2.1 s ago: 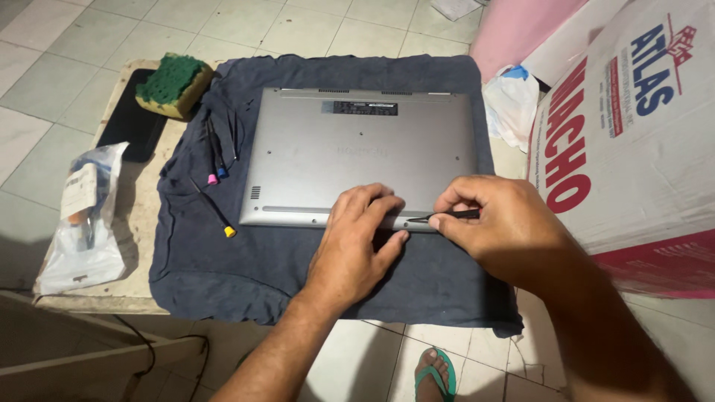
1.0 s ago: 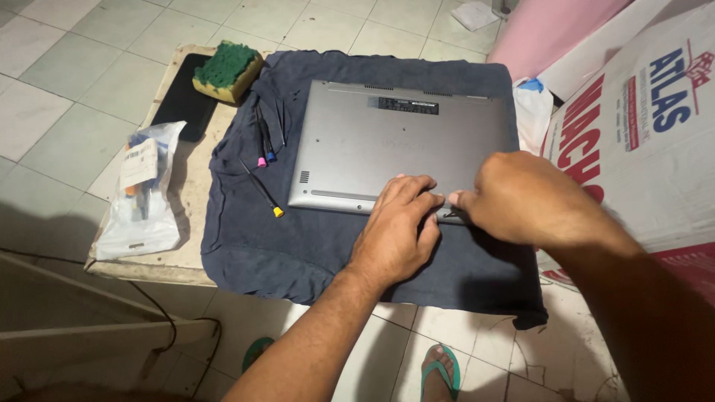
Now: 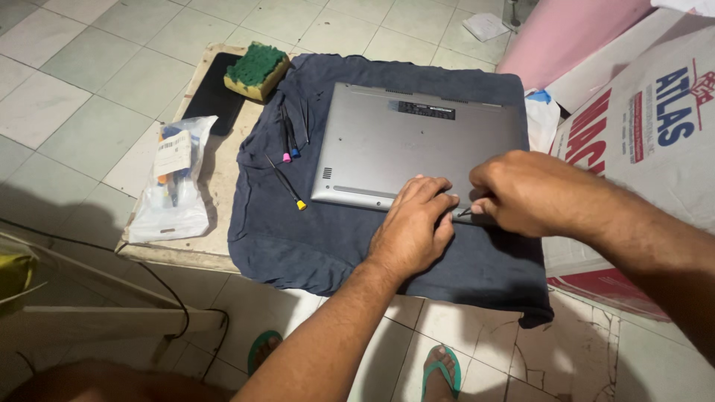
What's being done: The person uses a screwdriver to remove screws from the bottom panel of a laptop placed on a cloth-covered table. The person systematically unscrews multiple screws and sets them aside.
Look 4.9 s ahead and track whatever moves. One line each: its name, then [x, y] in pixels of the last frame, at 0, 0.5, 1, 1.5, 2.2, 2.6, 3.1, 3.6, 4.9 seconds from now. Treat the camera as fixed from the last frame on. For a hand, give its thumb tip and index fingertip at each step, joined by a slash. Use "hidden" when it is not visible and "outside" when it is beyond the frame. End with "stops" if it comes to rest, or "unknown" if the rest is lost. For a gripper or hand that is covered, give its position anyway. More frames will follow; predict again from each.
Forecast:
red-capped precision screwdriver: [467, 210] [468, 213] [464, 208] [468, 207] [471, 211] [474, 211] [513, 216] [458, 246] hidden
yellow-capped precision screwdriver: [287, 184] [287, 184] [287, 184] [287, 184] [287, 184] [287, 184] [287, 184] [300, 173] [483, 253]
left hand: [449, 219]/[455, 199] [451, 220]/[455, 201] [452, 220]/[453, 200] [451, 221]/[455, 201] [453, 222]/[456, 201] [451, 221]/[457, 202] [458, 226]/[458, 199] [305, 166]/[296, 171] [440, 234]/[451, 242]
right hand: [474, 209]/[484, 200] [466, 201]/[506, 210] [460, 206]/[491, 200] [470, 206]/[487, 190] [473, 204]/[481, 192] [479, 206]/[484, 193] [509, 222]/[500, 221] [471, 257]/[466, 242] [483, 262]/[472, 250]

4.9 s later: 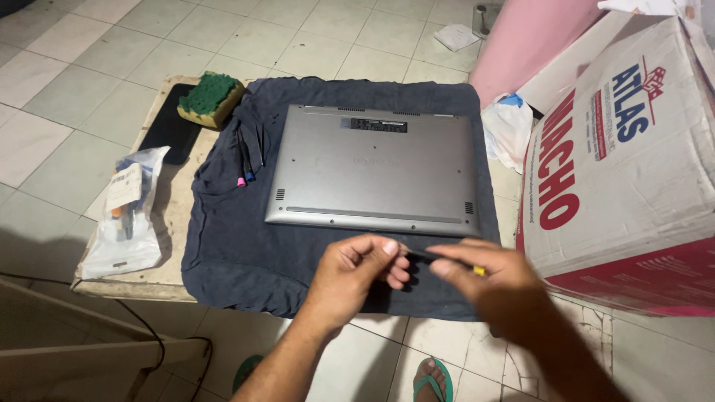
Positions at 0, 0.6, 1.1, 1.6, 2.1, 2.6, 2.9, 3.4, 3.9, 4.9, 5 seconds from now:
yellow-capped precision screwdriver: [438, 260] [447, 221] [440, 221] [417, 224] [416, 222] [415, 217] [422, 216] [422, 220] [422, 224] [421, 215] hidden
left hand: [391, 244]/[406, 252] [410, 236]/[403, 203] [408, 235]/[404, 205] [409, 234]/[405, 204] [409, 231]/[405, 204] [432, 228]/[439, 219] [428, 222]/[434, 222] [421, 223]/[427, 221] [410, 250]/[402, 204] [426, 231]/[430, 214] [427, 225]/[434, 215]
right hand: [438, 269]/[430, 257] [458, 225]/[464, 218] [448, 226]/[461, 221] [419, 215]/[448, 212] [419, 218]/[441, 217] [428, 213]/[451, 216] [416, 188]/[456, 207] [401, 187]/[449, 218] [417, 208]/[451, 215] [417, 190]/[445, 205] [409, 180]/[443, 198]

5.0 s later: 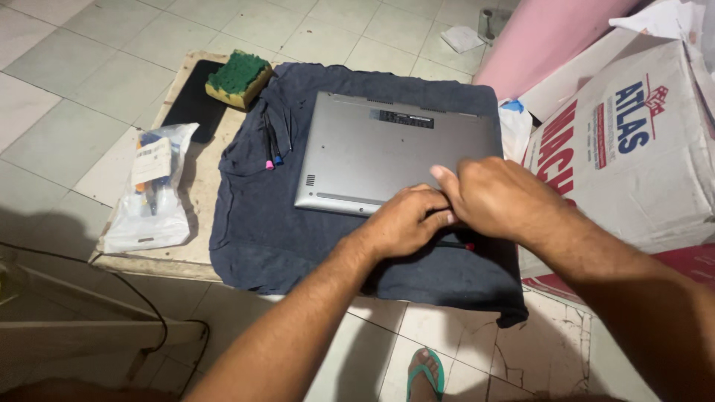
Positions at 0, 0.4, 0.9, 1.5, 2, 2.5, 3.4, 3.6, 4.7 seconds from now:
yellow-capped precision screwdriver: hidden hidden hidden [453, 212] [444, 215] [448, 213] [446, 213] [449, 214] [508, 174]
left hand: [455, 218]/[461, 209] [448, 211]/[447, 213] [452, 210]/[457, 204] [417, 220]/[420, 199] stops
right hand: [442, 174]/[470, 194] [428, 177]/[452, 183] [436, 169]/[459, 184] [447, 207]/[476, 212] [446, 210]/[464, 211] [450, 210]/[476, 215] [453, 219]/[469, 215] [453, 214]/[472, 215] [505, 179]/[515, 203]

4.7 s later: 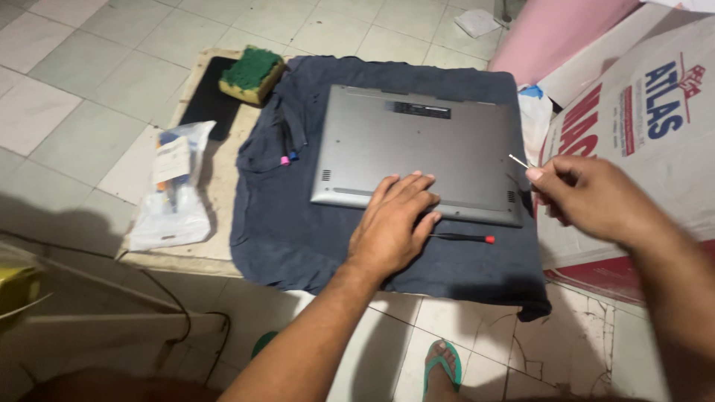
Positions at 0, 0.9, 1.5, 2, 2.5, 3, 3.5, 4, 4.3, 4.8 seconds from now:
yellow-capped precision screwdriver: [530, 169] [530, 196] [510, 191] [535, 198] [538, 219] [533, 227] [501, 222] [500, 223] [499, 225] [494, 213]
left hand: [437, 216]/[436, 199] [328, 163]/[307, 147] [460, 255]/[461, 238] [418, 251]/[422, 229] [472, 214]/[469, 186] [476, 218]/[470, 185] [479, 219]/[472, 186] [479, 220]/[471, 185] [479, 219]/[472, 185] [503, 224]/[505, 203]
right hand: [527, 174]/[536, 198] [529, 195]/[514, 217] [519, 202]/[507, 208] [534, 206]/[528, 202] [525, 225]/[524, 226] [520, 229]/[528, 243] [506, 215]/[540, 218] [505, 218]/[533, 218] [501, 226]/[533, 223] [499, 218]/[532, 219]

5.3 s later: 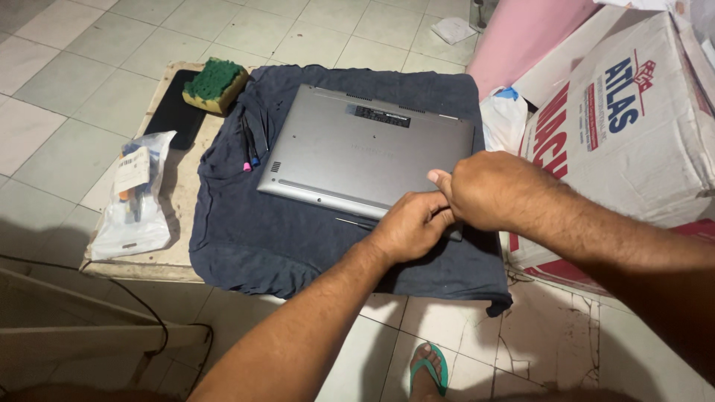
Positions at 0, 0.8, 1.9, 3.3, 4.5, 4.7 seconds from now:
left hand: [456, 215]/[461, 216] [439, 223]/[439, 193] [416, 215]/[410, 190] unknown
right hand: [436, 184]/[482, 199] [452, 202]/[485, 205] [454, 220]/[480, 206] [454, 210]/[456, 199] [450, 202]/[463, 196] [449, 207]/[454, 196]

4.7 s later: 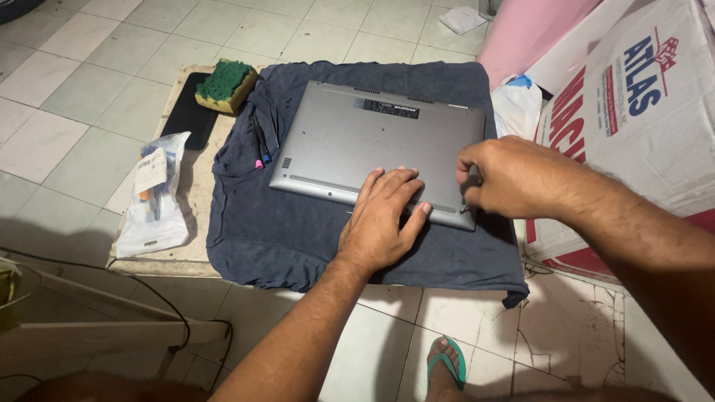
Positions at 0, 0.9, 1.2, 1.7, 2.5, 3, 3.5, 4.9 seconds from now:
yellow-capped precision screwdriver: [467, 201] [471, 200] [472, 206] [484, 197] [475, 181] [475, 183] [466, 169] [448, 161]
tiny screw: [461, 212] [461, 212] [461, 212] [461, 212] hidden hidden [435, 180] hidden
right hand: [461, 197]/[466, 186] [467, 190]/[478, 193] [476, 200]/[482, 195] [498, 196]/[485, 186] [491, 187]/[476, 179] [488, 186]/[475, 179] [459, 185]/[452, 188] [458, 172]/[438, 188]

